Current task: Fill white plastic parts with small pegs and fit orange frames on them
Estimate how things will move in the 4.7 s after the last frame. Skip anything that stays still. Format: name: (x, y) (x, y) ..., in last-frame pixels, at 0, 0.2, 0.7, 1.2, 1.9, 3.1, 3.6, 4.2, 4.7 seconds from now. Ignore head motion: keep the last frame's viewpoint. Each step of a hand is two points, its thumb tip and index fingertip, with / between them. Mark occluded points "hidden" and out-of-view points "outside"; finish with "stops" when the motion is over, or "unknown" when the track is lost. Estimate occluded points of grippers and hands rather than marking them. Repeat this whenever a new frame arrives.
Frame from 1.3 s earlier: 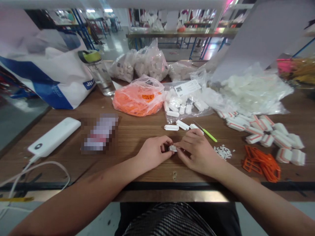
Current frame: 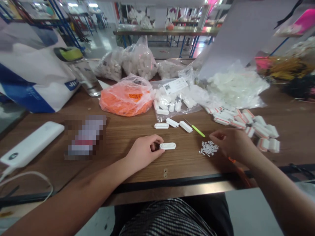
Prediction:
left hand: (162, 150)/(162, 145) (162, 151)/(162, 145) (162, 151)/(162, 138) (162, 151)/(162, 137) (161, 149)/(160, 137) (162, 150)/(163, 146) stops
right hand: (212, 136)/(213, 142) (195, 136)/(194, 141) (164, 144)/(165, 148) (167, 147)/(163, 149) (216, 138)/(216, 143) (166, 142)/(167, 147) (166, 143)/(167, 148) (165, 143)/(168, 148) (169, 144)/(166, 149)

